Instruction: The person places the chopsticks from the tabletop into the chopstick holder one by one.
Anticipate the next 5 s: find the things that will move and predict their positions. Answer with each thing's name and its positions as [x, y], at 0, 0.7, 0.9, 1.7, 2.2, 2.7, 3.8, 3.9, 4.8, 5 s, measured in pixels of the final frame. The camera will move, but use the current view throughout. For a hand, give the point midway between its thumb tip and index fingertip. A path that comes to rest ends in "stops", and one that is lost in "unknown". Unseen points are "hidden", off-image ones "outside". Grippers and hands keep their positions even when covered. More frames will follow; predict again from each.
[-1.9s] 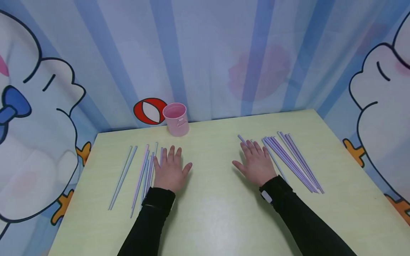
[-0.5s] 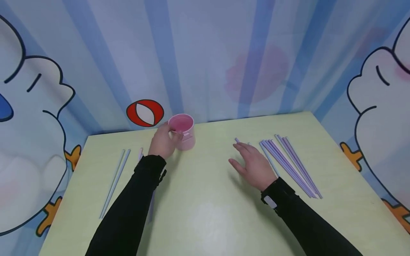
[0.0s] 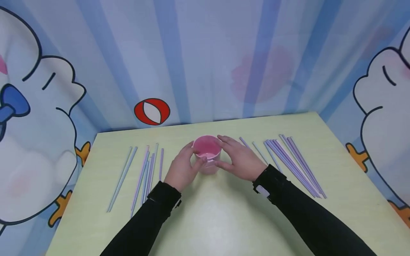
pink chopstick holder cup: [208, 154] [218, 169] stops
purple chopstick: [161, 173] [161, 173] [160, 167] [160, 158] [161, 173] [158, 149] [187, 140] [189, 142] [201, 153] [201, 153]
left hand: [203, 152] [206, 163] [177, 154] [163, 155] [163, 149] [150, 129] [180, 124] [184, 126] [199, 143] [199, 144]
right hand: [214, 150] [215, 162] stops

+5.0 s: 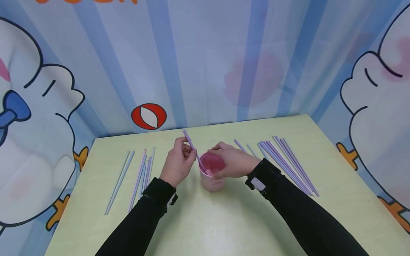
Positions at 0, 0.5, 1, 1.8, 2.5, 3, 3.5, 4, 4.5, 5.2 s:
pale green chopstick: [151, 171] [151, 171] [151, 171] [153, 160] [164, 174] [164, 174] [162, 148] [168, 131] [182, 138] [194, 148]
left hand: [194, 145] [177, 144] [153, 158] [157, 166] [164, 165] [166, 158] [160, 134] [161, 119] [176, 126] [191, 139]

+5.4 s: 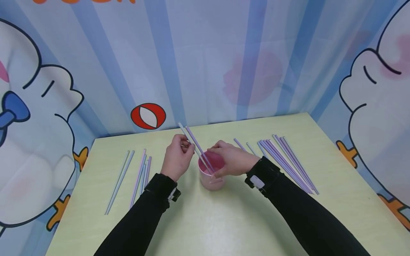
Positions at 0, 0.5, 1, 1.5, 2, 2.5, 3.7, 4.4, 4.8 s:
purple chopstick: [147, 178] [147, 178] [147, 178] [147, 178] [147, 178] [151, 164] [163, 184] [160, 153] [161, 133]
left hand: [192, 141] [196, 146] [196, 146] [174, 150] [152, 168] [155, 171] [166, 166] [155, 135] [154, 118]

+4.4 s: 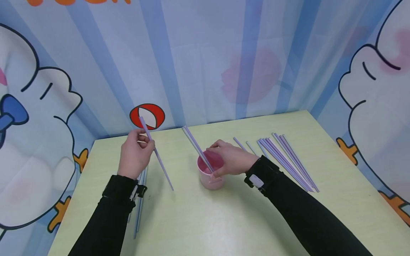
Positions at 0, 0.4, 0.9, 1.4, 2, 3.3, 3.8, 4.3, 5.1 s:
purple chopstick: [157, 154] [158, 133] [176, 134] [188, 144] [195, 150] stops
pale green chopstick: [143, 192] [143, 192] [143, 192] [143, 192] [143, 192] [143, 192] [143, 192] [148, 170] [154, 189]
left hand: [154, 135] [152, 118] [169, 121] [182, 131] [190, 139] [168, 151] [150, 167] [152, 173] [160, 175]

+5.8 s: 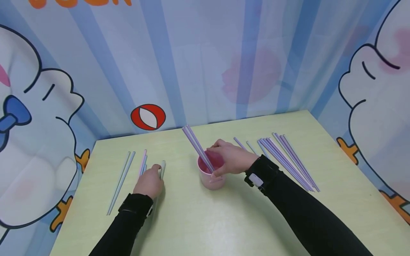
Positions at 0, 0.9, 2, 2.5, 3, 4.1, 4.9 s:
pale green chopstick: [159, 189] [157, 136] [189, 144] [194, 149] [197, 151] stops
light blue chopstick: [142, 190] [142, 190] [142, 190] [142, 190] [142, 190] [142, 190] [147, 171]
left hand: [163, 169] [151, 121] [183, 131] [189, 138] [194, 143] [156, 159] [149, 177]

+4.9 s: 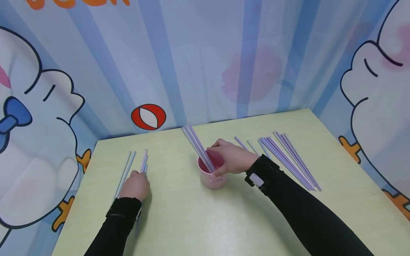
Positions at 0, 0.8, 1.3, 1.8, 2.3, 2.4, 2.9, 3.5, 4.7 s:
light blue chopstick: [145, 172] [153, 202] [164, 186] [161, 148] [171, 132] [174, 133] [186, 141] [192, 146] [197, 150]
left hand: [150, 177] [159, 174] [163, 159] [155, 129] [162, 117] [165, 118] [177, 125] [187, 135] [189, 144]

